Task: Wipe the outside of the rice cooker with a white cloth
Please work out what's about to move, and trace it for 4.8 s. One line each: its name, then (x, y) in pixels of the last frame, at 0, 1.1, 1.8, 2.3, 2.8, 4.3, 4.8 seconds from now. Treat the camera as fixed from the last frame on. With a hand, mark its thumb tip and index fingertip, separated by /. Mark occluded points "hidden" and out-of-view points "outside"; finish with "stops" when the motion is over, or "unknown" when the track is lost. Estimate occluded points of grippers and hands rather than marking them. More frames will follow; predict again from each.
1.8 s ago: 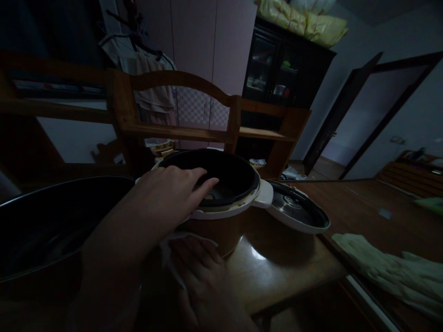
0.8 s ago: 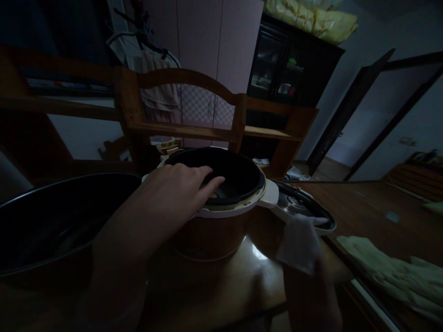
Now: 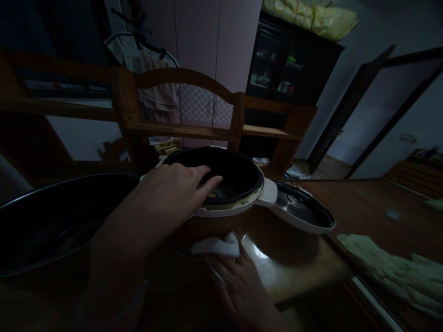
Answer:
white cloth: (217, 247) (220, 270) (260, 255) (279, 267) (270, 267) (257, 216) (261, 211)
rice cooker with white rim and handles: (211, 203) (210, 203) (210, 201) (214, 204) (216, 207) (227, 213) (212, 206)
left hand: (205, 183)/(214, 177) (225, 195)/(225, 183) (246, 222)/(240, 199) (262, 204)/(246, 196) (265, 209)/(241, 200) (226, 143)/(207, 151) (198, 147)/(187, 187)
right hand: (220, 277)/(202, 254) (229, 299)/(214, 279) (268, 288)/(255, 268) (287, 299)/(273, 283) (278, 299)/(266, 284) (217, 251)/(223, 224) (226, 232)/(233, 214)

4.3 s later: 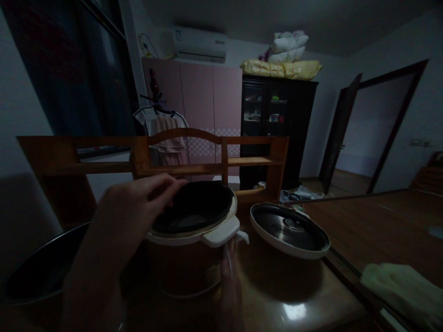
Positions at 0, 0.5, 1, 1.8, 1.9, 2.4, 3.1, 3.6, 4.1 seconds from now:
white cloth: (237, 242) (242, 236) (213, 257) (220, 263) (228, 260) (234, 257) (207, 287) (210, 290) (210, 286)
rice cooker with white rim and handles: (192, 236) (186, 232) (183, 231) (184, 231) (184, 232) (180, 230) (186, 231) stops
left hand: (187, 185)/(181, 190) (176, 187)/(168, 218) (175, 186)/(170, 214) (171, 186)/(169, 204) (174, 192)/(175, 202) (180, 188)/(181, 193) (200, 203)/(199, 203) (195, 212)/(202, 210) (186, 217)/(199, 209)
right hand: (197, 278)/(205, 251) (210, 260)/(218, 241) (167, 297)/(179, 268) (201, 300)/(211, 264) (215, 283)/(227, 254) (229, 269)/(234, 249) (169, 320)/(185, 288) (183, 300)/(196, 275) (183, 310)/(195, 285)

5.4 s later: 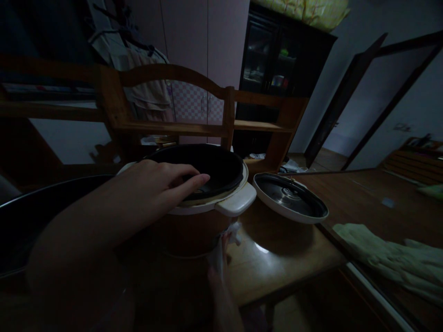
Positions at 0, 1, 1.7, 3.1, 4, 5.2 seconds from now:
white cloth: (224, 245) (232, 236) (234, 232) (240, 227) hidden hidden
right hand: (205, 258)/(218, 230) (215, 268)/(227, 235) (218, 266)/(231, 230) (235, 236)/(241, 216) unknown

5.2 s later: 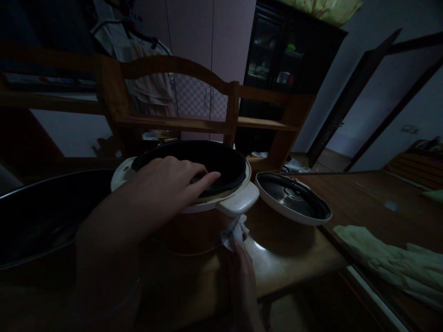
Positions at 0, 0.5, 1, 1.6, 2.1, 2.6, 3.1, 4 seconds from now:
white cloth: hidden (231, 238) (230, 239) (252, 240) (231, 229) (210, 248) (222, 247) (239, 224)
left hand: (187, 184)/(215, 175) (182, 184)/(213, 174) (183, 183)/(214, 174) (187, 184)/(212, 173) (188, 182)/(214, 174) (183, 184)/(214, 174) (260, 207)/(231, 188) (267, 186)/(228, 195)

